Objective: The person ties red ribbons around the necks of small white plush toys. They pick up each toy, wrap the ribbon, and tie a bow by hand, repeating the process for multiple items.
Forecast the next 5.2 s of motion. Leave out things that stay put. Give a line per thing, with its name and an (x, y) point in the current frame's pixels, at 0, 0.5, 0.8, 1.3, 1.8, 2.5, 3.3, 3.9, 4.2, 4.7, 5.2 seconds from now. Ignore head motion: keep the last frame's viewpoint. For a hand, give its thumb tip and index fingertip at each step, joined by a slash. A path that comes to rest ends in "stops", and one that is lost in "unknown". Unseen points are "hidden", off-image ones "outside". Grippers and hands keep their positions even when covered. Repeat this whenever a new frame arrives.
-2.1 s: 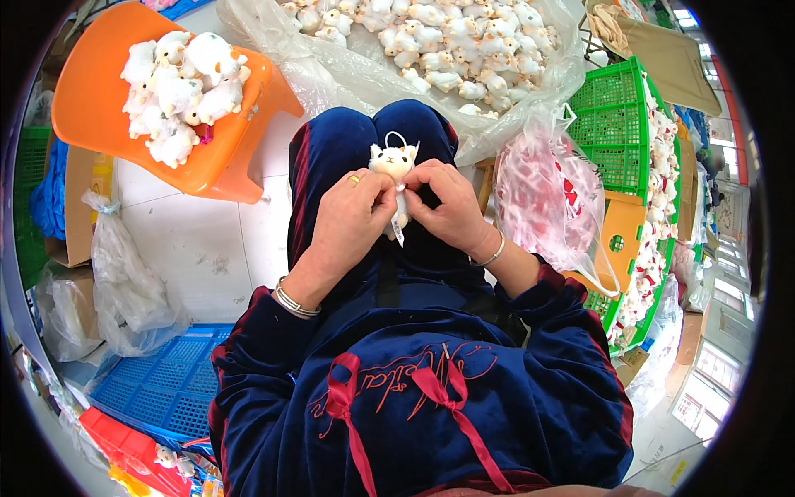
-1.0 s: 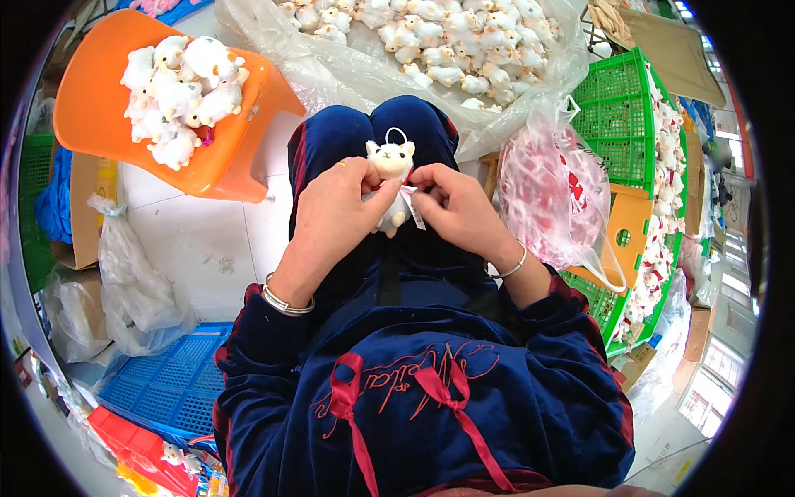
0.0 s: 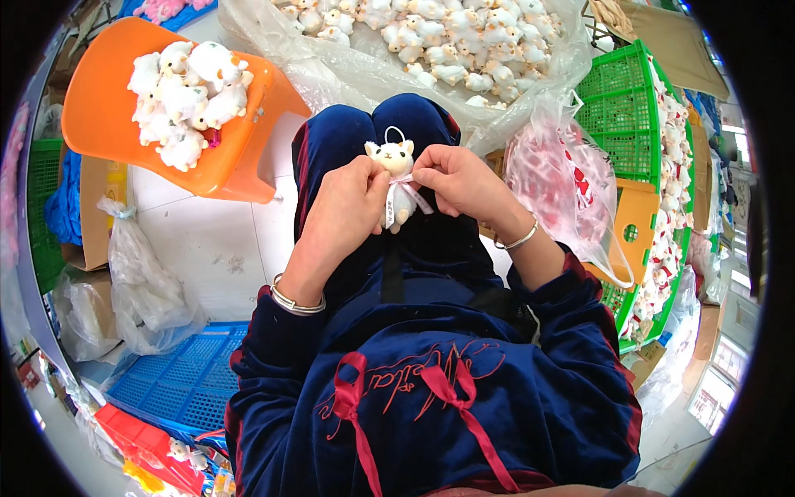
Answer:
small white plush toy: (395, 183) (392, 183) (390, 184) (387, 182) (389, 183) (393, 183) (392, 184) (391, 182) (398, 177) (701, 207) hidden
red cape with pale ribbon ties: (401, 184) (397, 187) (391, 186) (384, 186) (394, 189) (398, 187) (393, 187) (389, 179) (394, 174) hidden hidden
left hand: (387, 173)/(383, 184) (391, 180)/(385, 187) (385, 181)/(382, 191) (377, 177)/(377, 186) (381, 180)/(381, 192) (383, 178)/(383, 189) (390, 191)/(377, 194) (382, 224)/(361, 191) (391, 223)/(380, 186) (344, 196)/(353, 183) (345, 190)/(357, 188)
right hand: (413, 174)/(415, 181) (404, 179)/(399, 185) (403, 174)/(402, 184) (394, 181)/(398, 185) (399, 177)/(401, 187) (414, 166)/(410, 181) (407, 172)/(406, 185) (443, 164)/(439, 170) (400, 209)/(406, 175) (692, 243)/(678, 189) (554, 188)/(556, 191)

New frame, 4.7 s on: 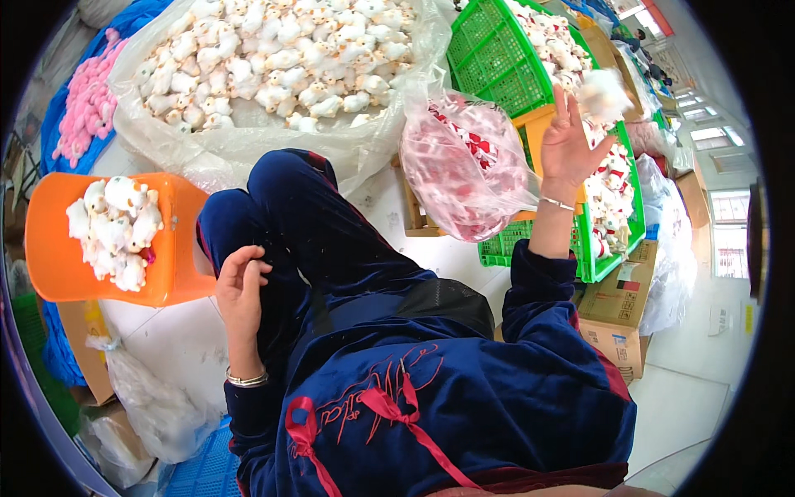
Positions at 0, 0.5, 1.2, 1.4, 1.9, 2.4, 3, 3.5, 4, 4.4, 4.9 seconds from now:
small white plush toy: (125, 195) (125, 195) (119, 198) (126, 189) (118, 186) (279, 238) (259, 232) (273, 249) (273, 249) (295, 245) (293, 229)
red cape with pale ribbon ties: hidden hidden (489, 145) (504, 138) (535, 122) (332, 204) (288, 218) (247, 206) (243, 206) (273, 220) (290, 213)
left hand: (253, 263)/(257, 249) (253, 257)/(263, 251) (137, 214)/(117, 193) (151, 198)/(136, 178) (136, 193)/(108, 176) (294, 263)/(284, 235) (297, 235)/(295, 216) (250, 216)/(254, 208) (249, 207)/(250, 207) (267, 241)/(269, 230) (304, 241)/(282, 219)
right hand: (613, 135)/(570, 94) (466, 161)/(470, 163) (494, 142)/(492, 147) (517, 131)/(518, 134) (557, 98)/(556, 102) (320, 171)/(315, 172) (283, 185)/(261, 180) (274, 211)/(273, 205) (263, 193)/(258, 189) (293, 213)/(287, 209) (302, 230)/(294, 209)

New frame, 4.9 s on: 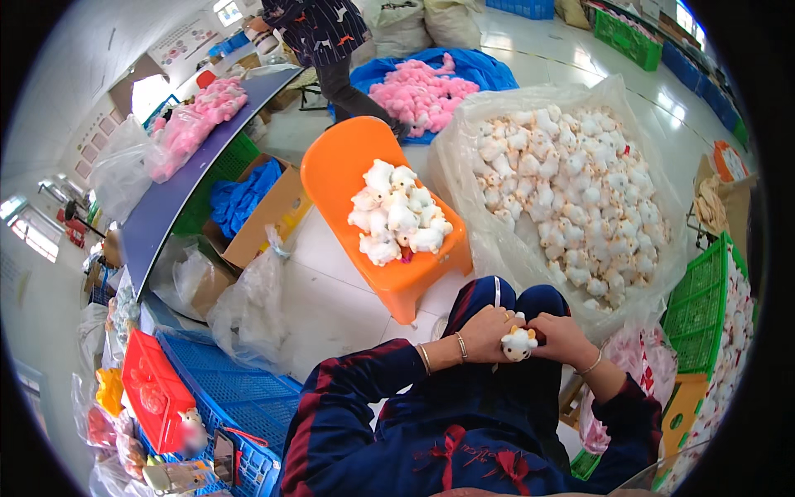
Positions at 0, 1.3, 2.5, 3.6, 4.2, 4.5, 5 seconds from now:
small white plush toy: (518, 342) (497, 360) (505, 357) (503, 354) stops
red cape with pale ribbon ties: (527, 331) (516, 357) (491, 352) (510, 359) stops
left hand: (518, 355)/(520, 330) (502, 361)/(485, 356) (503, 361)/(489, 351) (500, 353)/(487, 348) (500, 349)/(491, 348) (503, 347)/(497, 347) (504, 346)/(503, 346)
right hand: (523, 348)/(530, 331) (519, 360)/(521, 361) (524, 362)/(524, 361) (510, 361)/(513, 357) stops

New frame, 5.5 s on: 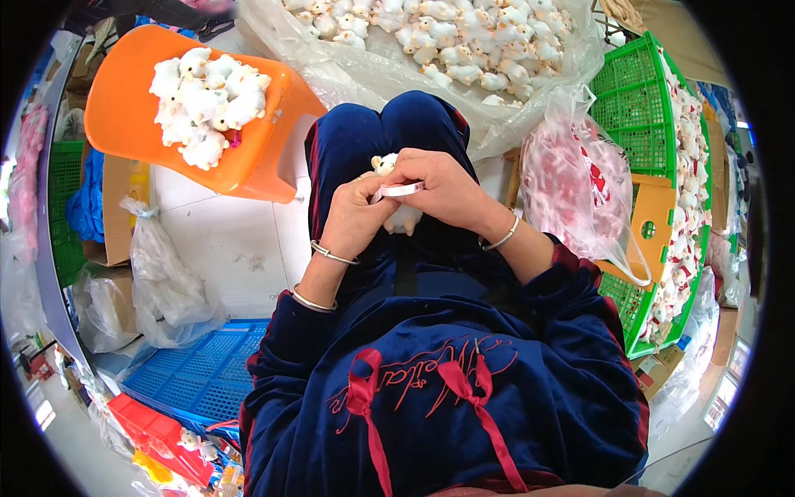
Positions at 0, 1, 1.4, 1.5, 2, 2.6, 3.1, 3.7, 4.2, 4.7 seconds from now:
right hand: (389, 194)/(386, 190) (398, 173)/(404, 178) (408, 157)/(405, 150) (417, 149)/(407, 142) (422, 158)/(416, 148) (409, 180)/(411, 193) (400, 182)/(408, 175) (412, 192)/(416, 184) (410, 181)/(413, 180) (413, 180)/(413, 187)

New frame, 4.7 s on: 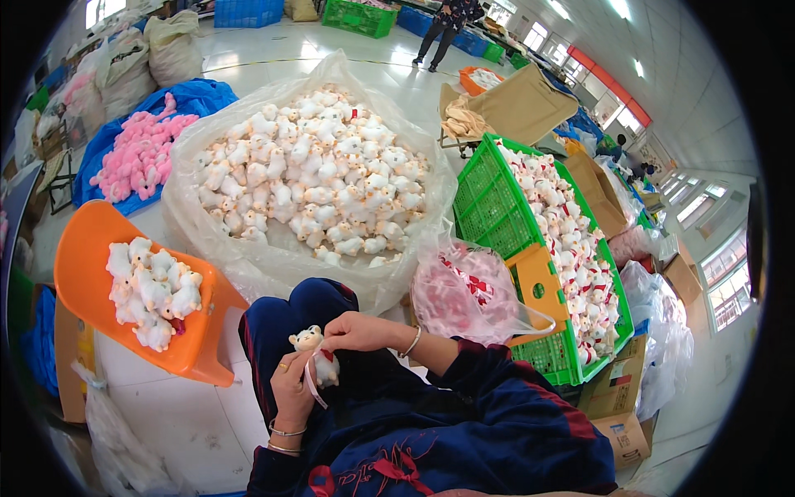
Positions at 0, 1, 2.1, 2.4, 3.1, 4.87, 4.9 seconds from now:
small white plush toy: (317, 355) (307, 358) (304, 353) (300, 354) (320, 357) stops
red cape with pale ribbon ties: (322, 354) (298, 382) (297, 372) (305, 369) (325, 362) (329, 352) (329, 352)
left hand: (314, 360)/(311, 351) (305, 373)/(309, 367) (291, 365)/(298, 369) (291, 369)/(291, 370) (319, 369)/(321, 365) (327, 354)/(331, 350) (327, 354)/(331, 351)
right hand: (325, 344)/(327, 350) (307, 370)/(309, 362) (301, 364)/(306, 359) (300, 364)/(306, 361) (326, 360)/(327, 355) (330, 346)/(331, 349) (331, 346)/(332, 349)

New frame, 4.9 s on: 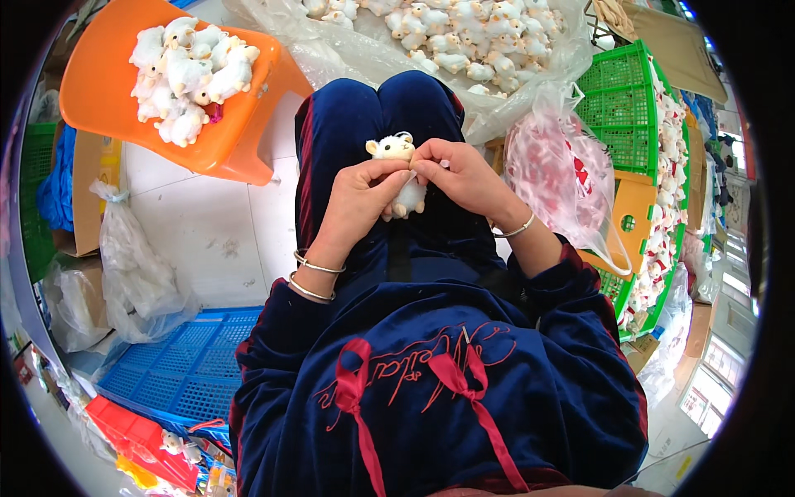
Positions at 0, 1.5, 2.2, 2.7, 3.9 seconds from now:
right hand: (416, 166)/(414, 171) (417, 185)/(429, 184) (412, 175)/(410, 176) (407, 167)/(408, 167) (408, 182)/(411, 175)

